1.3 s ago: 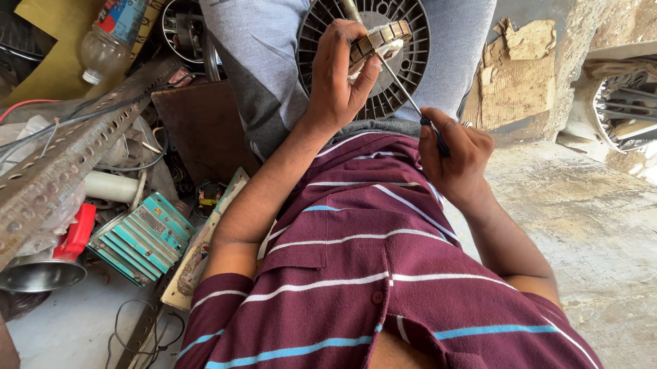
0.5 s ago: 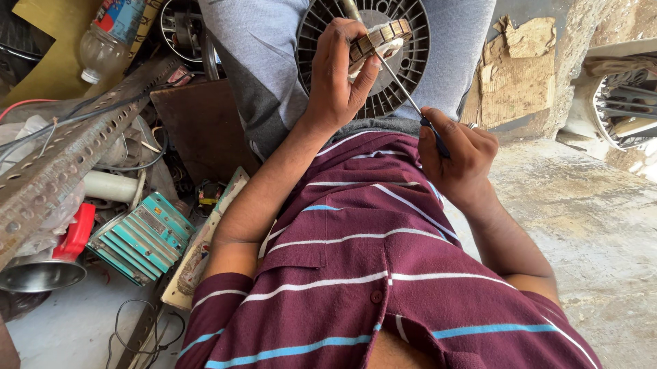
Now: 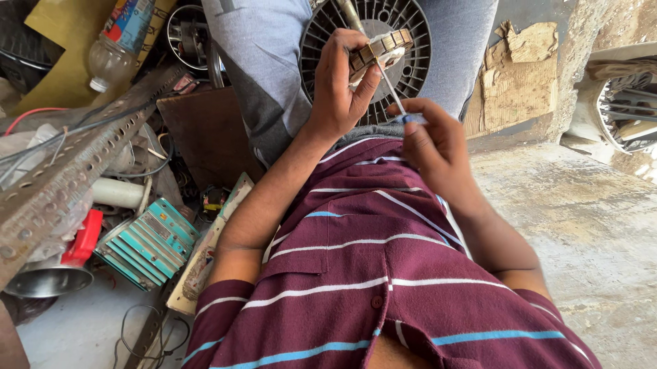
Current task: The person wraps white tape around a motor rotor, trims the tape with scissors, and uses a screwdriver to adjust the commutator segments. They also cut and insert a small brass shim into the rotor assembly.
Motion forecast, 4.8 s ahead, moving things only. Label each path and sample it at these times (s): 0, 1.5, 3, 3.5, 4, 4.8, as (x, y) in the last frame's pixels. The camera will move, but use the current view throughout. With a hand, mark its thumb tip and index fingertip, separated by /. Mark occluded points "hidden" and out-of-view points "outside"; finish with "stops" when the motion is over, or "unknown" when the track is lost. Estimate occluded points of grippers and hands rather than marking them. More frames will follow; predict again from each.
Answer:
motor rotor with shaft and white tape: (380, 53) (378, 51) (379, 56) (380, 64) (378, 71) (391, 59)
blue-handled screwdriver: (399, 106) (419, 101) (399, 137) (391, 134) (502, 92) (425, 67)
left hand: (380, 66)/(366, 48) (377, 65)/(361, 51) (384, 77)/(364, 60) (383, 78)/(366, 64) (366, 80)/(361, 50) (372, 64)/(377, 38)
right hand: (405, 126)/(393, 109) (422, 120)/(413, 100) (383, 157)/(390, 131) (381, 156)/(380, 148) (483, 124)/(487, 119) (408, 95)/(409, 85)

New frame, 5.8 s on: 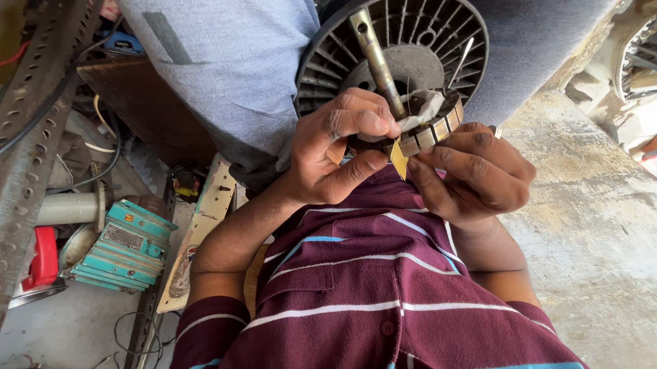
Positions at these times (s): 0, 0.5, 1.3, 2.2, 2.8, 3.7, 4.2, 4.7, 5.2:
motor rotor with shaft and white tape: (416, 128) (417, 130) (411, 133) (391, 43) stops
small brass-coloured shim: (398, 159) (400, 169) (393, 165) (415, 222) (411, 228) (354, 220) (361, 187) (239, 196) (325, 166)
left hand: (385, 161)/(384, 127) (384, 158)/(377, 121) (392, 176)/(386, 122) (420, 246)/(413, 236) (424, 275)/(417, 246) (382, 230)/(366, 207) (359, 197)/(347, 180) (257, 204)/(239, 181) (325, 201)/(305, 173)
right hand: (414, 152)/(429, 150) (416, 153)/(430, 146) (397, 170)/(414, 172) (451, 241)/(444, 223) (432, 238)/(433, 215) (407, 232)/(412, 201) unknown

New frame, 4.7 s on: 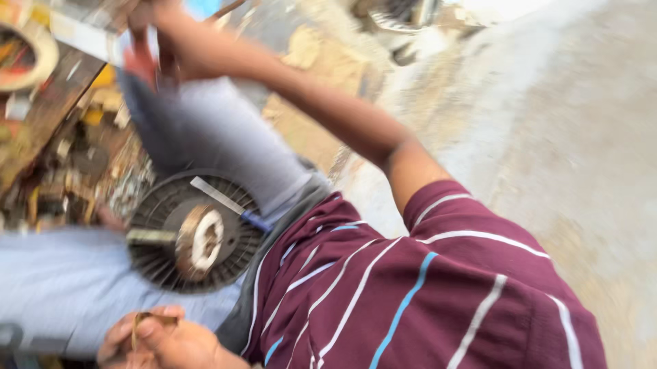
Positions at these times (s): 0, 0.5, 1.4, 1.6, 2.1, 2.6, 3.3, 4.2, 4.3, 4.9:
orange-handled scissors: hidden (271, 241) (265, 227) stops
small brass-coloured shim: (152, 322) (170, 262) (205, 240) (207, 241) (212, 243) (215, 244) (222, 250) (229, 252) (227, 253) (233, 243)
left hand: (139, 314)/(138, 313) (164, 276)/(149, 274) (203, 239)/(167, 235) (203, 241)/(168, 236) (208, 241)/(165, 236) (209, 243)/(169, 238) (217, 245)/(175, 238) (225, 243)/(185, 233) (225, 243)/(188, 231) (221, 241)/(204, 232)

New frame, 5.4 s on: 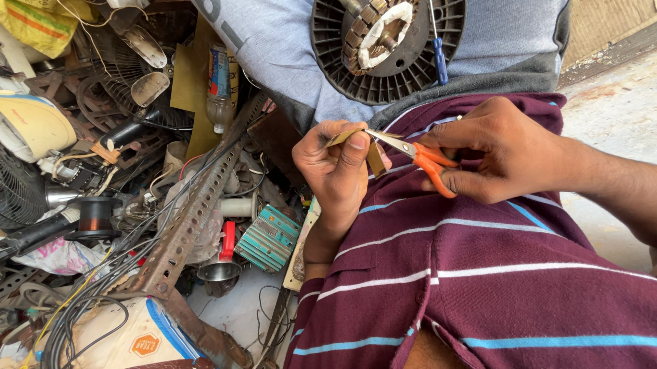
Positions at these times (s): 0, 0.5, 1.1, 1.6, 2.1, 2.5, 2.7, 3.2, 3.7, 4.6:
orange-handled scissors: (420, 154) (422, 149) (424, 151) (418, 150) (417, 152) (413, 151) (413, 154) (427, 126) (461, 8) (459, 14)
small brass-coloured shim: (361, 141) (360, 143) (356, 138) (364, 136) (365, 140) (368, 144) (372, 147) (391, 155) (380, 124) (383, 95)
left hand: (361, 140)/(360, 129) (359, 137)/(363, 134) (357, 135)/(366, 136) (369, 136)/(376, 133) (371, 140)/(378, 136) (373, 145)/(378, 142) (377, 148)/(382, 144) (394, 149)/(399, 140) (376, 106)/(380, 97) (372, 105)/(377, 87)
right hand: (442, 182)/(414, 158) (454, 176)/(426, 152) (446, 185)/(429, 153) (436, 184)/(416, 150) (432, 185)/(416, 149) (429, 189)/(415, 155) (425, 188)/(410, 154) (430, 161)/(430, 136) (458, 36)/(481, 16) (394, 97)/(390, 79)

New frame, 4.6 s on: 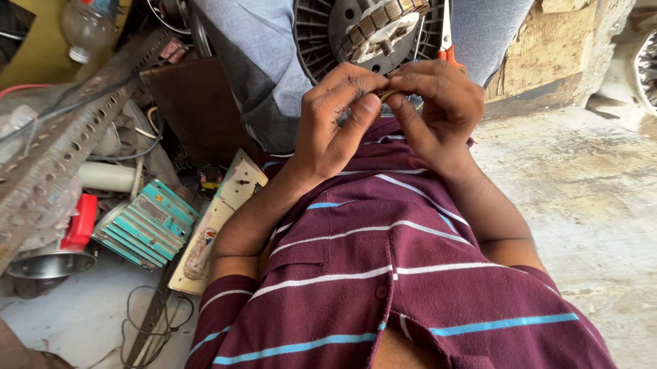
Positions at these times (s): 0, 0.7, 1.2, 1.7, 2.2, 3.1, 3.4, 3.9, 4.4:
motor rotor with shaft and white tape: (382, 28) (388, 68) (394, 79) (383, 55) (392, 50) (384, 54) (385, 51) (408, 23) (379, 45)
small brass-coloured shim: (385, 93) outside (463, 19) (400, 87) (394, 71) (385, 68) (384, 63) (380, 52) (376, 39)
left hand: (376, 98)/(383, 84) (355, 80)/(363, 62) (382, 122)/(372, 106) (355, 75)/(360, 59) (361, 68)/(369, 47) (380, 68)/(360, 53) (383, 64)/(363, 47) (395, 57)/(388, 40) (395, 64)/outside
right hand: (390, 98)/(395, 81) (483, 8)/(492, 6) (475, 28)/(484, 7) (415, 98)/(422, 88) (402, 72)/(408, 75) (390, 66)/(396, 68) (388, 60)/(391, 58) (398, 51)/(403, 46) (392, 52)/(407, 16)

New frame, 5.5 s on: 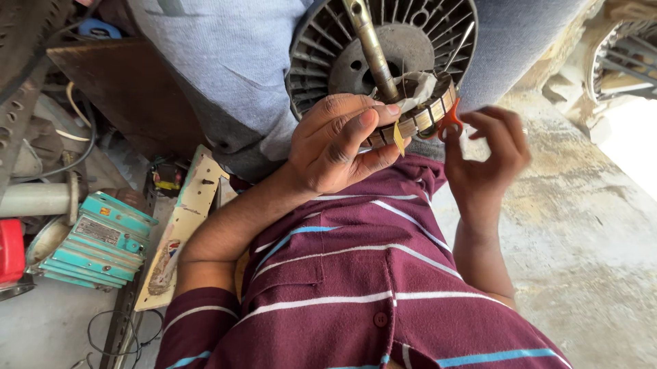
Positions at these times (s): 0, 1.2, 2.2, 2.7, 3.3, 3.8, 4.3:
motor rotor with shaft and white tape: (411, 110) (424, 136) (421, 132) (424, 135) (418, 152) (412, 158) (408, 151)
blue-handled screwdriver: (459, 47) (446, 184) (436, 193) (421, 210) (452, 129) (437, 173) (437, 173)
small brass-coloured shim: (398, 139) (420, 190) (420, 190) (420, 190) (420, 190) (412, 188) (408, 174)
left hand: (405, 144)/(370, 108) (419, 142)/(391, 134) (418, 141)/(388, 115) (420, 137)/(395, 111) (419, 155)/(386, 134) (427, 152)/(402, 144) (430, 151)/(389, 143)
right hand: (443, 125)/(456, 119) (454, 199)/(450, 178) (444, 207)/(445, 179) (414, 221)/(404, 205) (444, 147)/(459, 120) (414, 174)/(414, 163) (426, 166)/(425, 145)

